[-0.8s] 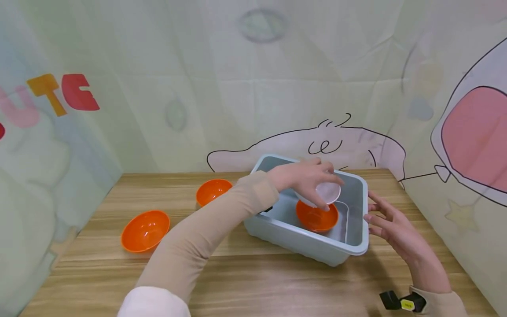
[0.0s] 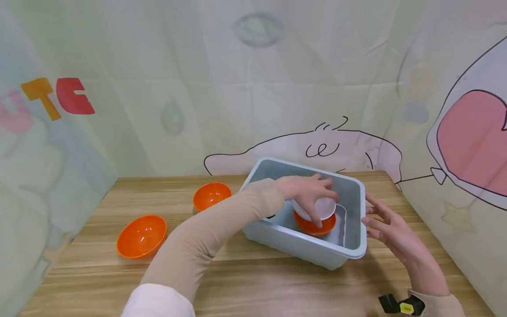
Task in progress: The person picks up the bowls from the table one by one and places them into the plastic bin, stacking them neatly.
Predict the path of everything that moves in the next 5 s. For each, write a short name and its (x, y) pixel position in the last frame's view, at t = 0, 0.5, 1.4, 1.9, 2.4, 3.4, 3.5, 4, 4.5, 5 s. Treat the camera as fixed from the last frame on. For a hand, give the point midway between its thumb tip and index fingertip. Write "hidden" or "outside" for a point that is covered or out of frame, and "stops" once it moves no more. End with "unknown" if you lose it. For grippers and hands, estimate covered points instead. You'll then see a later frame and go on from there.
pale pink bowl: (314, 206) (316, 210) (317, 216) stops
left hand: (319, 213) (320, 216) (321, 222) (321, 224) (322, 223) (323, 212) (324, 211) (327, 203) (326, 195) (316, 190)

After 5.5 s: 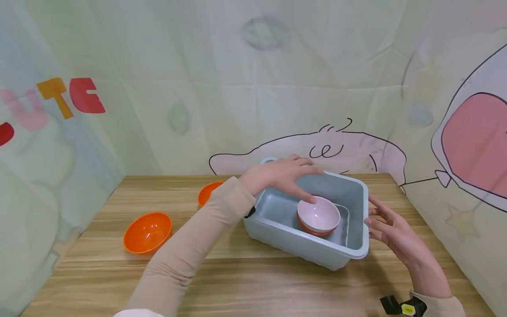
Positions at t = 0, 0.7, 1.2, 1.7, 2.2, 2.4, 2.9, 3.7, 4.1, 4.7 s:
left hand: (308, 187) (291, 180) (271, 174) (256, 170) (246, 172) (241, 174) (235, 176) (232, 181) (231, 184) (229, 188)

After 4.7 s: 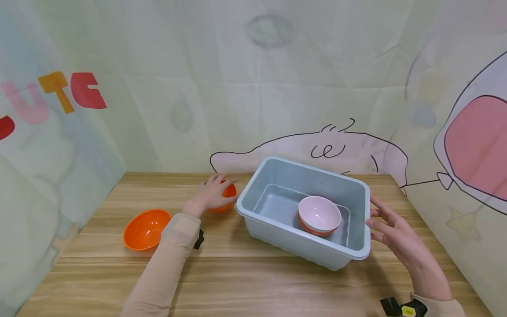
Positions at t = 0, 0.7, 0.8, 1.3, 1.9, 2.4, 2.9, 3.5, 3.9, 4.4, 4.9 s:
orange bowl: (219, 195) (219, 195) (219, 195) (219, 195) (219, 195) (219, 194) (220, 191) (222, 187) (224, 184) (225, 182) (223, 178)

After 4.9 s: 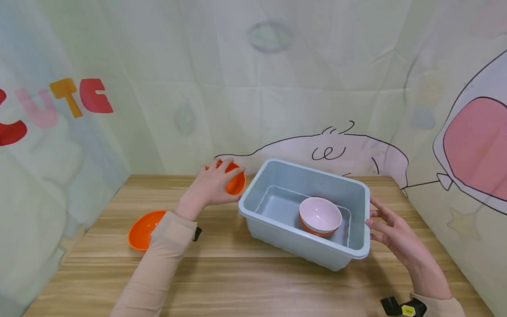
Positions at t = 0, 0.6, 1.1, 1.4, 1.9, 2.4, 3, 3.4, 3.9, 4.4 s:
orange bowl: (225, 179) (226, 175) (236, 172) (239, 172) (249, 170) (261, 170) (284, 169) (297, 172) (313, 180) (323, 186)
left hand: (234, 181) (237, 178) (245, 177) (249, 175) (258, 175) (269, 176) (291, 178) (304, 181) (319, 189) (328, 194)

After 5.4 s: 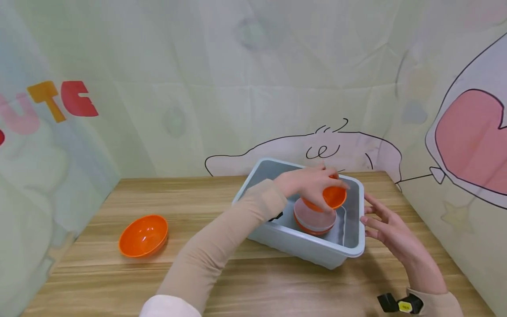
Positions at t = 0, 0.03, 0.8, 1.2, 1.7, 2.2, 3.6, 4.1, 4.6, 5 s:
orange bowl: (325, 192) (325, 192) (321, 202) (319, 206) (317, 210) stops
left hand: (330, 201) (330, 202) (328, 212) (326, 214) (323, 215) (324, 217) (325, 216) (326, 211) (322, 201) (321, 194)

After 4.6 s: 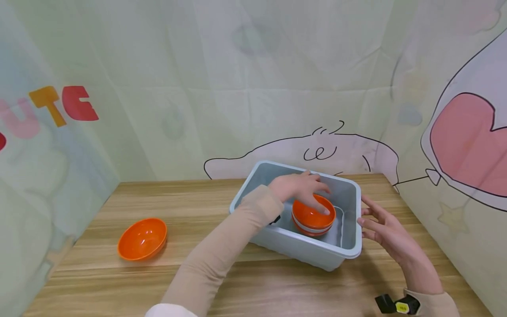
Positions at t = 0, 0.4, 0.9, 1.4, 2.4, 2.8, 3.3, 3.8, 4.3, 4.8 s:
left hand: (318, 203) (317, 195) (309, 196) (299, 198) (279, 200) (268, 198) (248, 199) (232, 199) (217, 199) (201, 200)

